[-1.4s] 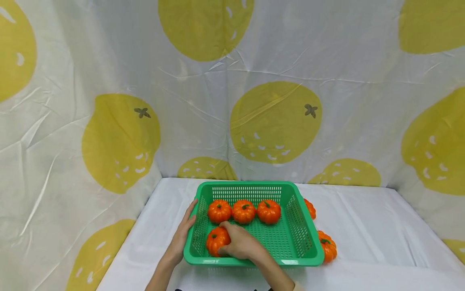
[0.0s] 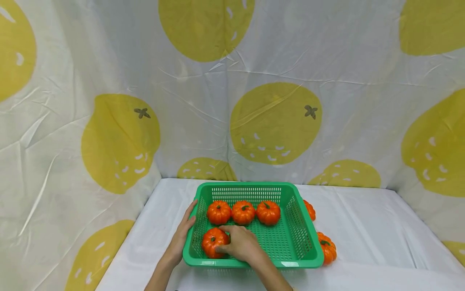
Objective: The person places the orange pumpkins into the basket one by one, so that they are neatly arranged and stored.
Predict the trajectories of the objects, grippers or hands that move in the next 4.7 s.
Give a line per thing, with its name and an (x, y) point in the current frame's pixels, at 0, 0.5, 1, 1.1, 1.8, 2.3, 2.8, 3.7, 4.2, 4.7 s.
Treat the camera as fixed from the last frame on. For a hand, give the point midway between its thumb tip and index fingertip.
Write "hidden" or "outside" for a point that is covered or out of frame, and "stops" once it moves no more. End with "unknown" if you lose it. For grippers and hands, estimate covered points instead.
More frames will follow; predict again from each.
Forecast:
small orange pumpkin: (325, 248) (325, 248) (325, 248) (325, 248) (325, 248) (325, 248) (329, 252) (334, 256) (342, 230) (316, 214)
right hand: (221, 239) (253, 216) (333, 222) (337, 228) (331, 245) (329, 247) (335, 250) (341, 251) (352, 227) (327, 210)

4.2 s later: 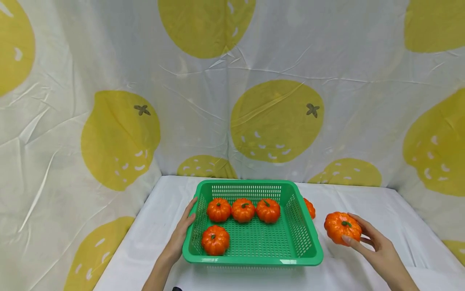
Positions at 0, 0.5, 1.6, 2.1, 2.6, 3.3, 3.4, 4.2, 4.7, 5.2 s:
small orange pumpkin: (342, 229) (316, 212) (261, 217) (249, 233) (248, 243) stops
right hand: (352, 226) (327, 208) (267, 213) (252, 230) (252, 239) (253, 239) (252, 239) (316, 197) (313, 207) (314, 211)

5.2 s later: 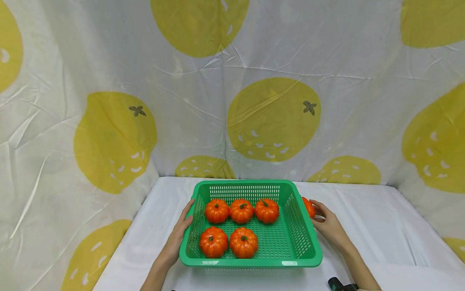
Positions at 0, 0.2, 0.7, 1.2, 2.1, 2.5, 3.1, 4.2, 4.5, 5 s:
small orange pumpkin: (308, 208) (308, 208) (309, 207) (310, 207) (315, 208) (321, 212) (319, 211) (319, 212) (318, 213) (325, 204)
right hand: (313, 210) (314, 210) (317, 209) (321, 209) (323, 207) (328, 211) (327, 211) (326, 211) (326, 211) (332, 203)

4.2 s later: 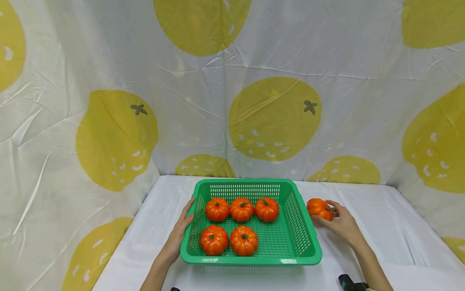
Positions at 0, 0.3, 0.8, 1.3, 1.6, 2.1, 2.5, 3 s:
small orange pumpkin: (319, 211) (318, 212) (325, 203) (321, 196) (303, 202) (276, 221) (271, 230) (271, 234)
right hand: (326, 210) (326, 210) (332, 202) (328, 194) (309, 200) (279, 219) (274, 229) (276, 233)

